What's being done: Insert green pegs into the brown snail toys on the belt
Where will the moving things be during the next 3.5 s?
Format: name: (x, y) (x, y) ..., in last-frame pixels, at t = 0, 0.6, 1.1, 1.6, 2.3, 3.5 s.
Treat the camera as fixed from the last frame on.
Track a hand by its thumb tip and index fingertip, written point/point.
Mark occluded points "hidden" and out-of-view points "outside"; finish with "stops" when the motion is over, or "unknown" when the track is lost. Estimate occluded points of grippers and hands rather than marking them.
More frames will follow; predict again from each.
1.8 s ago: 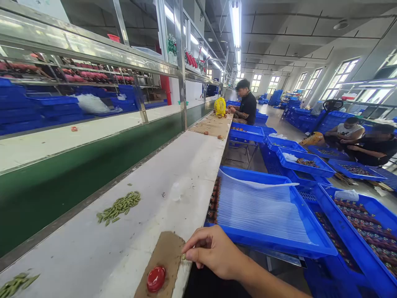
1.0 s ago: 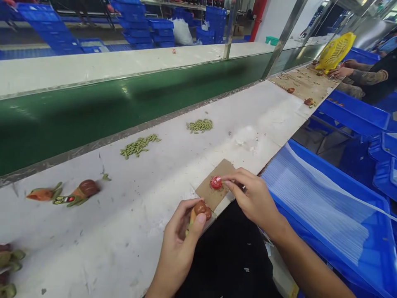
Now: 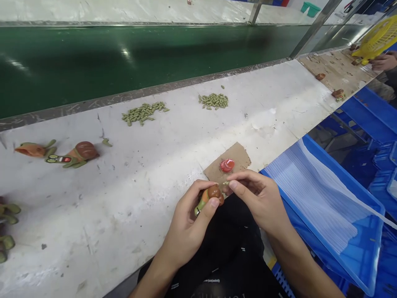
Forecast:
brown and green snail toy: (210, 198) (212, 200) (207, 197) (202, 196) (203, 194) (212, 197)
small green peg: (226, 183) (222, 186) (213, 184) (209, 180) (204, 177) (212, 181)
left hand: (218, 193)/(221, 190) (220, 196)/(224, 192) (209, 193)/(213, 189) (205, 188)/(207, 188) (217, 189)/(210, 187) (221, 196)/(221, 194)
right hand: (228, 182)/(226, 182) (223, 186)/(221, 185) (223, 180)/(217, 169) (223, 107)/(217, 107) (236, 157)/(231, 159) (237, 164)/(232, 167)

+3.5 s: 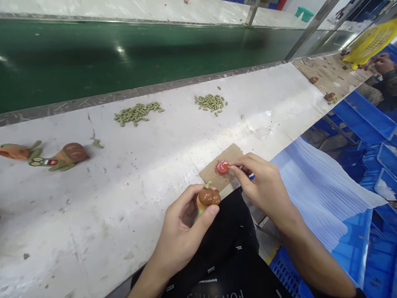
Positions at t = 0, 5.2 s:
brown and green snail toy: (207, 200) (271, 174)
right hand: (233, 166)/(228, 169) (283, 163)/(272, 162)

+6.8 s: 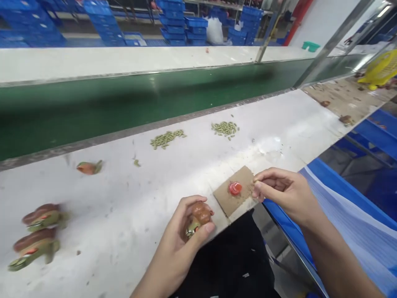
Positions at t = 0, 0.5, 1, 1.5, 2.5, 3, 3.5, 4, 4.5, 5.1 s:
brown and green snail toy: (199, 218) (217, 212) (216, 212) (223, 214) (222, 215) (208, 210) (200, 208) (214, 210) (221, 207) (224, 208)
small green peg: (253, 182) (248, 184) (242, 186) (236, 201) (224, 204) (211, 197) (202, 189) (216, 194) (222, 193) (225, 197)
small green peg: hidden hidden hidden hidden hidden hidden (220, 195) (233, 206) (242, 186) (240, 200)
left hand: (211, 216)/(205, 204) (223, 212)/(221, 202) (222, 211)/(226, 204) (227, 215)/(232, 209) (220, 217)/(229, 208) (206, 204)/(212, 205) (217, 201)/(208, 200) (229, 205)/(220, 203) (229, 206)/(229, 205) (234, 209)/(233, 204)
right hand: (249, 185)/(254, 186) (243, 185)/(248, 188) (241, 186)/(239, 186) (234, 202)/(236, 201) (222, 208)/(222, 204) (230, 138)/(227, 140) (223, 194)/(221, 197) (230, 207)/(229, 204) (246, 185)/(240, 186) (241, 198)/(239, 198)

